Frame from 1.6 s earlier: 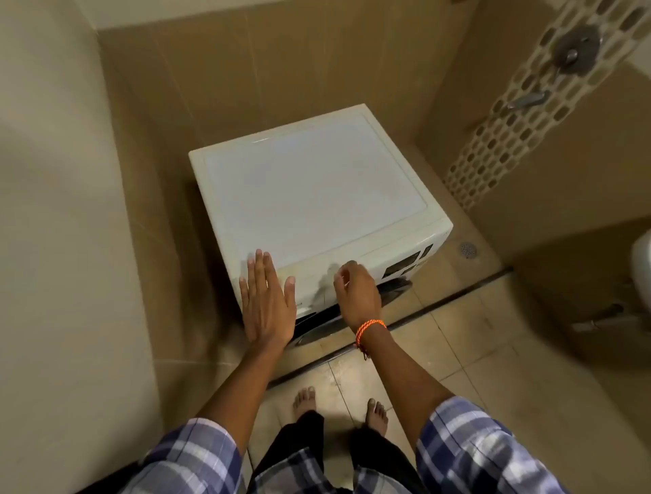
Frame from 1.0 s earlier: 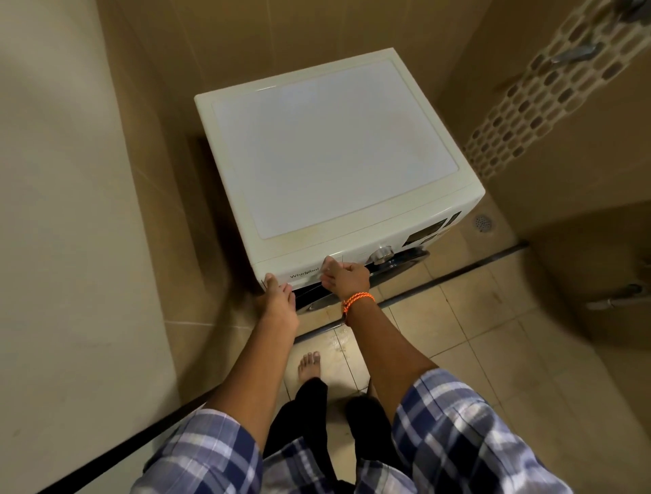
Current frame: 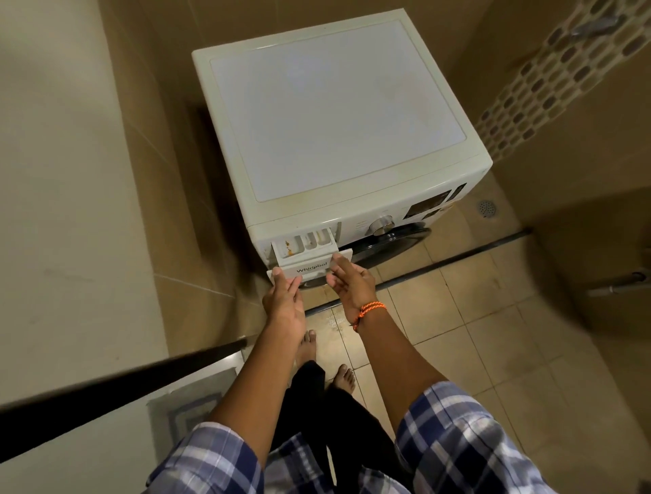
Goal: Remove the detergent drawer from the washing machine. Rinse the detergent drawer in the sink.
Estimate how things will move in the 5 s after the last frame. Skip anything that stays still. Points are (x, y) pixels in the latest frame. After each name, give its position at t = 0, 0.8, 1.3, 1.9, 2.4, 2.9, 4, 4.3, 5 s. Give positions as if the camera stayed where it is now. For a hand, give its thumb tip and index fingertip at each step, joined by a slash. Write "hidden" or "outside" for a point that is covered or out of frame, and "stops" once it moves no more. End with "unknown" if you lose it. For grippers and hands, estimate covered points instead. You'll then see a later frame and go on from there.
white detergent drawer: (307, 255) (307, 258) (308, 266) (304, 267) (314, 289) (336, 288) (590, 217) outside outside
left hand: (283, 269)/(292, 273) (281, 259)/(279, 256) (288, 274)/(288, 272) (279, 255)/(287, 258) (290, 292)/(299, 293) (308, 284)/(316, 282) (532, 195)/(521, 197) outside/(601, 204) outside
right hand: (334, 257)/(337, 266) (335, 244)/(336, 239) (344, 263)/(340, 256) (323, 241)/(319, 237) (346, 283)/(334, 255) (368, 282)/(361, 270) (617, 239)/(600, 232) outside outside

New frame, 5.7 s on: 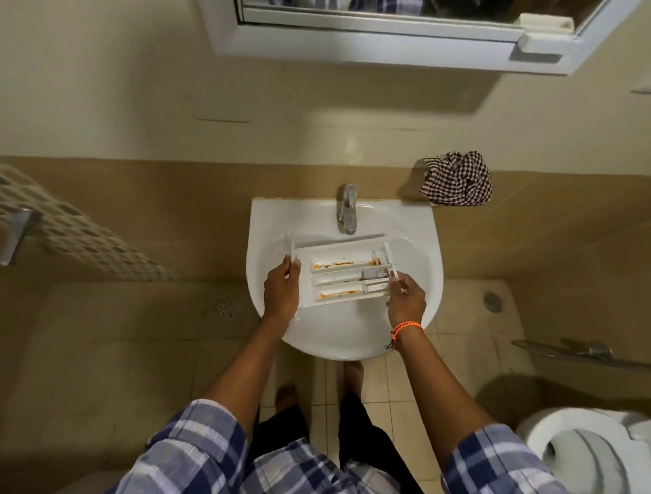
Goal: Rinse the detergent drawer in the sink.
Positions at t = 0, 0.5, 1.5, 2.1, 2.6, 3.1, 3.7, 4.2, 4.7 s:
white detergent drawer: (343, 272) (339, 253) (342, 254) (342, 253) (342, 261) (346, 263) (354, 255) (347, 247) (346, 247)
left hand: (296, 258)/(297, 259) (294, 244)/(301, 250) (299, 247)/(304, 249) (299, 250)/(304, 253) (299, 253)/(303, 257) (308, 249)/(303, 249) (317, 241)/(303, 234) (306, 232)/(295, 225) (306, 227)/(297, 220)
right hand: (396, 278)/(391, 274) (389, 244)/(396, 237) (354, 195)/(355, 186) (347, 251)/(347, 244) (351, 245)/(354, 251) (342, 250)/(340, 254) (341, 251)/(334, 249) (332, 258)/(329, 245) (328, 250)/(325, 243)

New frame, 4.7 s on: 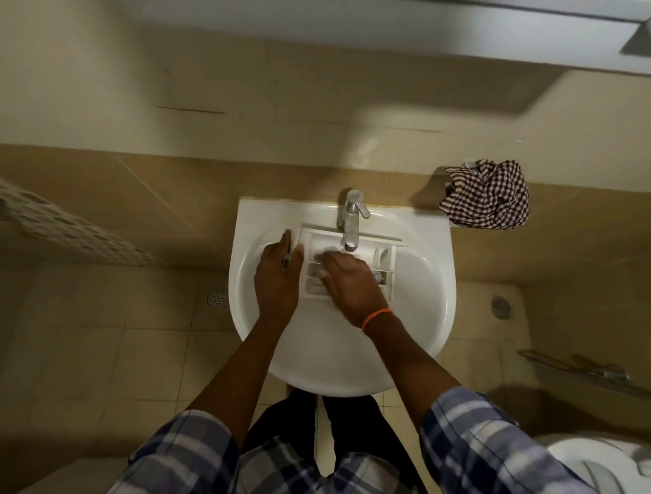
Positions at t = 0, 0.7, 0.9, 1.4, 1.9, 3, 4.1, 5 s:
white detergent drawer: (344, 267) (345, 268) (349, 267) (341, 277) (331, 285) (321, 281) (327, 283) (333, 279)
left hand: (297, 244)/(288, 232) (300, 241)/(292, 229) (299, 242)/(290, 228) (303, 253)/(290, 245) (288, 274)/(283, 274) (271, 280)/(271, 272) (284, 273)/(286, 269) (293, 268)/(287, 261)
right hand: (322, 270)/(320, 258) (358, 265)/(363, 265) (307, 265)/(312, 258) (346, 276)/(340, 280) (323, 275)/(324, 280) (361, 260)/(362, 251) (334, 271)/(342, 276) (334, 267)/(337, 267)

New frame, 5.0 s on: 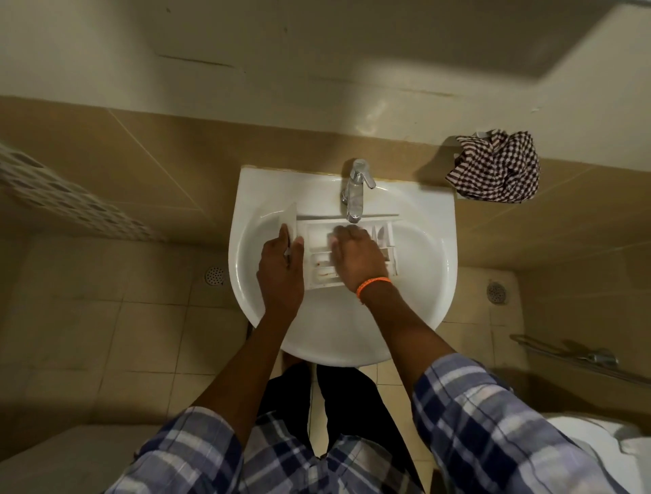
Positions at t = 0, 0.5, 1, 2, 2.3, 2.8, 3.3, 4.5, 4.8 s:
white detergent drawer: (336, 251) (330, 260) (329, 241) (366, 268) (358, 257) (351, 241) (340, 245) (331, 240) (339, 243)
left hand: (295, 236)/(289, 230) (298, 233)/(284, 217) (343, 255)/(336, 214) (310, 236)/(321, 226) (280, 258)/(281, 253) (297, 243)/(284, 246) (307, 244)/(305, 240) (283, 231)/(293, 235) (296, 233)/(308, 237)
right hand: (336, 239)/(339, 240) (347, 250)/(343, 251) (326, 257)/(329, 187) (417, 291)/(434, 259) (417, 265)/(426, 252) (406, 256)/(416, 244) (392, 260)/(397, 255) (345, 243)/(349, 233) (334, 235)/(341, 229)

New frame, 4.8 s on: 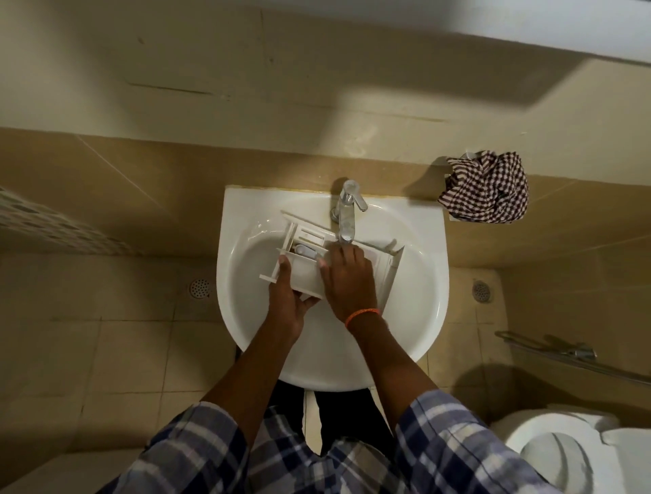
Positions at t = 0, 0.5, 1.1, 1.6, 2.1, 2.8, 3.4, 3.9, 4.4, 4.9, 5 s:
white detergent drawer: (331, 265) (331, 269) (328, 257) (336, 251) (336, 244) (337, 245) (337, 245) (328, 251) (324, 261) (334, 282) (336, 284)
left hand: (286, 257)/(298, 258) (286, 267)/(300, 266) (284, 243)/(287, 243) (297, 228)/(304, 234) (293, 225)/(299, 230) (292, 225)/(297, 231) (293, 224)/(297, 230) (287, 233)/(290, 238) (279, 254)/(289, 258) (286, 281)/(299, 283) (288, 283)/(304, 285)
right hand: (326, 257)/(332, 249) (338, 254)/(344, 255) (361, 269)/(354, 240) (327, 267)/(331, 236) (336, 254)/(339, 243) (325, 247)/(338, 243) (320, 254)/(325, 234) (335, 260)/(331, 245) (330, 272)/(323, 255) (354, 272)/(348, 277) (364, 275)/(354, 271)

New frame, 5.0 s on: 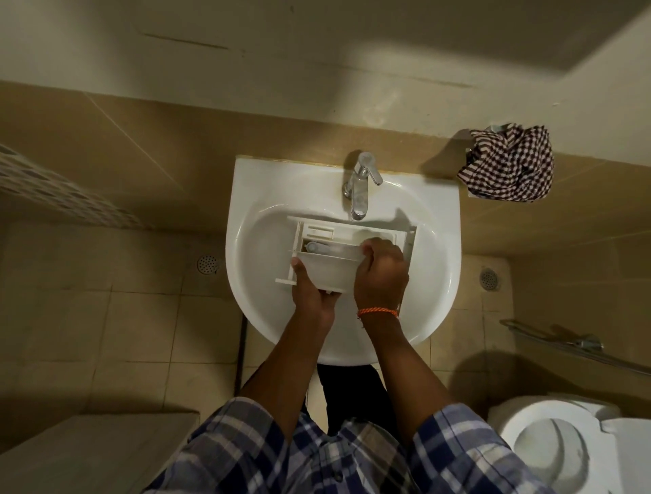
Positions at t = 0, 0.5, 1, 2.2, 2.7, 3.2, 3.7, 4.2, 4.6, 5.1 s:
white detergent drawer: (346, 260) (330, 245) (328, 241) (326, 239) (342, 225) (344, 225) stops
left hand: (297, 256)/(313, 260) (283, 231)/(276, 232) (291, 234)/(274, 228) (276, 231)/(280, 229) (303, 199)/(303, 202) (304, 203)/(307, 206) (301, 196)/(313, 208) (302, 194)/(308, 204) stops
right hand: (375, 251)/(365, 247) (380, 265)/(364, 247) (366, 258)/(354, 252) (339, 241)/(345, 231) (363, 237)/(368, 219) (364, 240)/(369, 220) (354, 233)/(367, 218) (352, 269)/(359, 230) (364, 240)/(362, 224) (358, 244)/(358, 226)

